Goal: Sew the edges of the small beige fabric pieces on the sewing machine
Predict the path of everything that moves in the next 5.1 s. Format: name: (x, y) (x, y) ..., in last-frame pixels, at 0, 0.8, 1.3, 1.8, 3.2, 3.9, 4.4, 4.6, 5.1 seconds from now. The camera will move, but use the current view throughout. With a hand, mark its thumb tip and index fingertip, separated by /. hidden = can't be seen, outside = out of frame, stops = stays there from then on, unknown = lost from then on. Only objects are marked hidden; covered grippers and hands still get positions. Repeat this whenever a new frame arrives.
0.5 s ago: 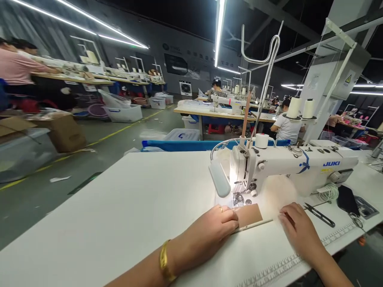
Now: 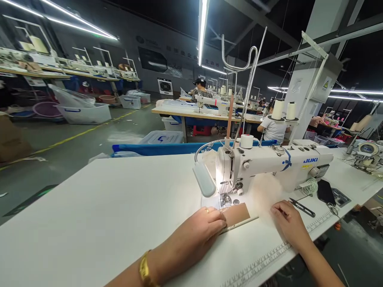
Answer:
sheer beige fabric piece: hidden hidden (219, 223) (227, 220) (225, 253) (209, 270) (216, 256) (215, 252) (216, 248)
left hand: (221, 224)/(223, 237) (236, 227)/(235, 215) (229, 248)/(230, 246) (214, 247)/(217, 241) (214, 235)/(211, 244) (224, 243)/(215, 245) (224, 232)/(215, 242) (222, 226)/(214, 236) (223, 224)/(215, 234)
right hand: (273, 207)/(272, 215) (248, 232)/(245, 239) (260, 246)/(254, 245) (246, 252)/(238, 248) (243, 243)/(236, 246) (221, 249)/(215, 235) (219, 240)/(225, 237) (218, 240)/(215, 235) (223, 230)/(229, 230)

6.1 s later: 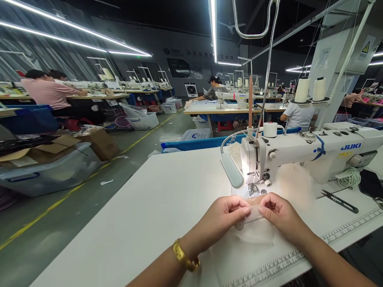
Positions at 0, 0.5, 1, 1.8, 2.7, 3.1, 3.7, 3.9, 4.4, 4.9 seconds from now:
sheer beige fabric piece: (254, 228) (252, 228) (253, 228) (253, 228) (254, 229) (253, 229) (246, 242) (237, 233) (241, 218) (247, 215)
left hand: (254, 210)/(249, 220) (254, 208)/(248, 217) (254, 209)/(247, 217) (254, 207)/(246, 217) (257, 212)/(249, 220) (257, 210)/(249, 218) (250, 223)/(245, 228) (241, 211)/(231, 216) (248, 205)/(240, 201) unknown
right hand: (258, 207)/(262, 213) (258, 209)/(262, 212) (259, 207)/(264, 214) (259, 207)/(265, 215) (259, 208)/(264, 214) (259, 208)/(266, 215) (258, 225)/(265, 231) (252, 229)/(257, 235) (262, 213)/(261, 217) (264, 214)/(254, 220)

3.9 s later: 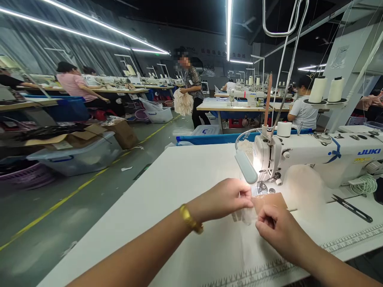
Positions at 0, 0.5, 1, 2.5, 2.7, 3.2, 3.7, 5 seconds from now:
sheer beige fabric piece: (247, 226) (250, 213) (255, 211) (255, 206) (255, 206) (255, 205) (256, 205) (255, 198)
left hand: (252, 206)/(242, 210) (257, 202)/(250, 196) unknown
right hand: (261, 225)/(266, 231) (271, 210)/(269, 214) (272, 211)/(262, 217) (268, 206)/(258, 206) (268, 206)/(258, 205) (266, 205)/(258, 203) (268, 202)/(259, 201) (270, 197)/(264, 187)

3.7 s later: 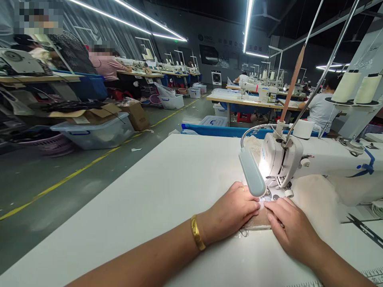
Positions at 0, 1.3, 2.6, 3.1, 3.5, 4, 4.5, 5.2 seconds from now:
sheer beige fabric piece: (259, 214) (257, 206) (261, 190) hidden hidden hidden hidden hidden
sheer beige fabric piece: hidden hidden hidden (279, 226) (267, 226) (258, 256) (258, 239) (262, 230)
left hand: (259, 208)/(260, 215) (255, 197)/(254, 201) (261, 200)/(266, 202) (272, 219)/(271, 216) (256, 230)/(257, 226) (258, 221)/(250, 230) (266, 214)/(258, 222) (270, 215)/(260, 219)
right hand: (272, 213)/(262, 209) (276, 208)/(270, 194) (332, 213)/(328, 220) (312, 240)/(302, 240) (285, 250)/(278, 250) (282, 267)/(280, 255) (263, 229)/(270, 238) (267, 214)/(271, 221)

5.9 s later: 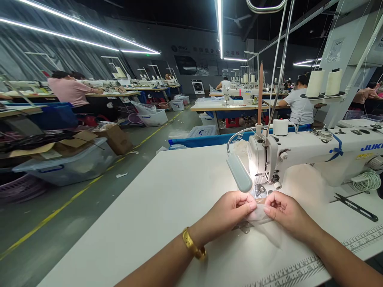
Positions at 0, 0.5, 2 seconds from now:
sheer beige fabric piece: (259, 223) (250, 235) (254, 215)
left hand: (260, 205)/(252, 216) (254, 218)/(240, 229) (258, 202)/(256, 199)
right hand: (263, 207)/(267, 212) (260, 241)/(268, 246) (269, 212)/(259, 215)

